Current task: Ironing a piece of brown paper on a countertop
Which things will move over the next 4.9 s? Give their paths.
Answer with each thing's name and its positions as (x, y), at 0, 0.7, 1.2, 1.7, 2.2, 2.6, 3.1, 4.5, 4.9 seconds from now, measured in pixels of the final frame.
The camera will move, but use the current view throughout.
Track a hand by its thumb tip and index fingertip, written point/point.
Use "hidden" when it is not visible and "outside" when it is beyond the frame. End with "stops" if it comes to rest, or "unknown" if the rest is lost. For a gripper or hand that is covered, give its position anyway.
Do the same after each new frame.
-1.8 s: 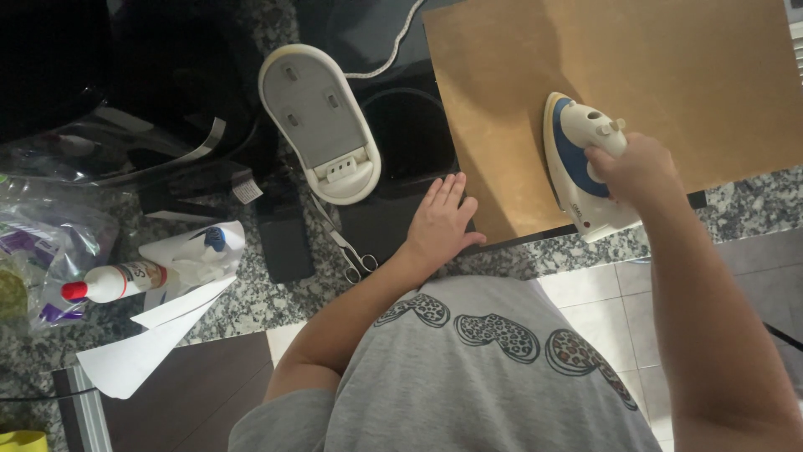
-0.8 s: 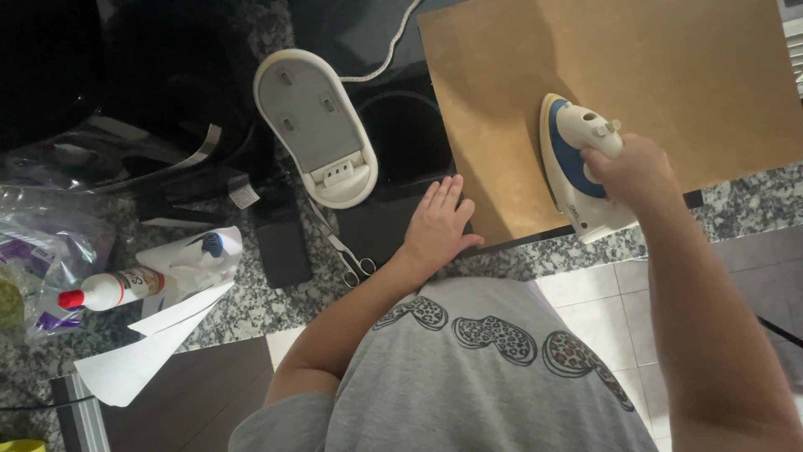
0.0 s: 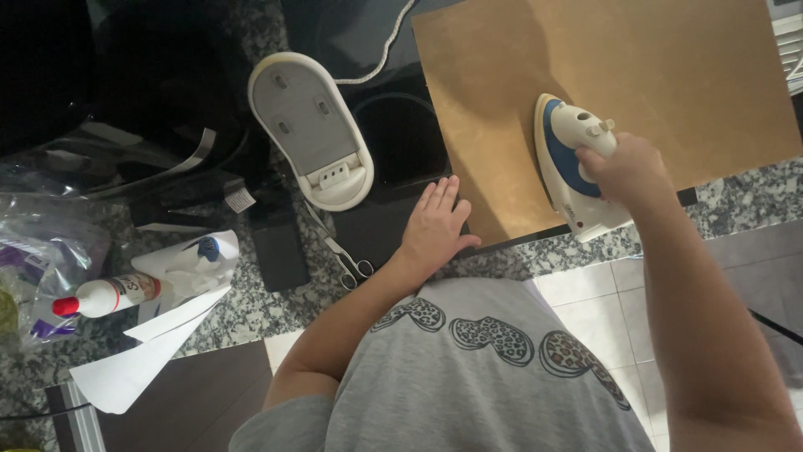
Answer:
left hand: (477, 244)/(460, 210) (477, 245)/(461, 210) (474, 250)/(463, 216) (301, 235)/(277, 220) (302, 229)/(250, 206) (304, 230)/(249, 205) (301, 229)/(252, 208) (279, 224)/(238, 198) (444, 212)/(446, 187)

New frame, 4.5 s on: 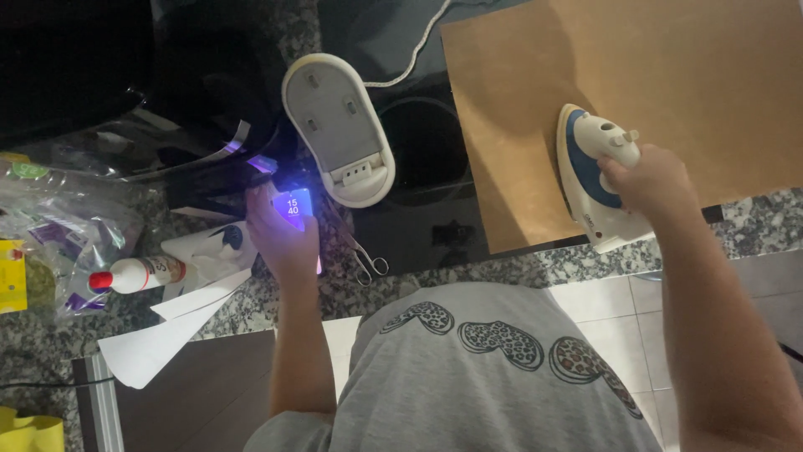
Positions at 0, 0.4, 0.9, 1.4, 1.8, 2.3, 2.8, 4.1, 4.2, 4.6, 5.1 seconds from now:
left hand: (299, 216)/(263, 188) (459, 211)/(463, 188) (552, 259)/(528, 249) (547, 246)/(518, 242) stops

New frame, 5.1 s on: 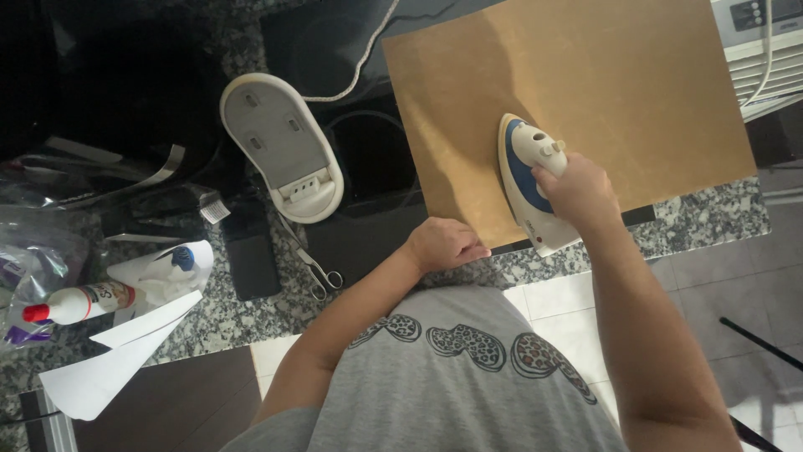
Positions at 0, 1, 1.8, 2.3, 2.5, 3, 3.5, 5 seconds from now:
left hand: (493, 251)/(465, 249) (489, 252)/(473, 248) (489, 251)/(473, 248) (488, 251)/(473, 247) (489, 250)/(472, 248) (489, 249)/(473, 248) (489, 250)/(475, 247) (377, 255)/(362, 271)

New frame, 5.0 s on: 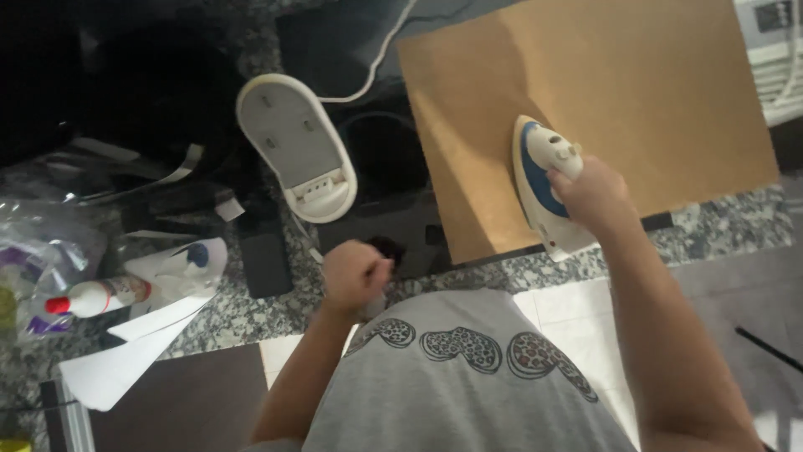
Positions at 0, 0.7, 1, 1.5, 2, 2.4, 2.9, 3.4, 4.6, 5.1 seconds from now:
left hand: (389, 256)/(374, 272) (284, 237)/(234, 218) (284, 233)/(234, 218) (286, 237)/(232, 221) (293, 234)/(285, 212) (450, 232)/(440, 190) (654, 286)/(684, 249) (657, 263)/(624, 246) (655, 241)/(626, 236) (655, 240)/(629, 236)
right hand: (551, 172)/(572, 174) (556, 173)/(576, 182) (558, 175)/(576, 184) (557, 175)/(574, 179) (555, 175)/(576, 181) (553, 173)/(578, 180) (603, 160)/(621, 174) (646, 206)/(640, 220) (657, 243)/(629, 249) (659, 238)/(627, 243)

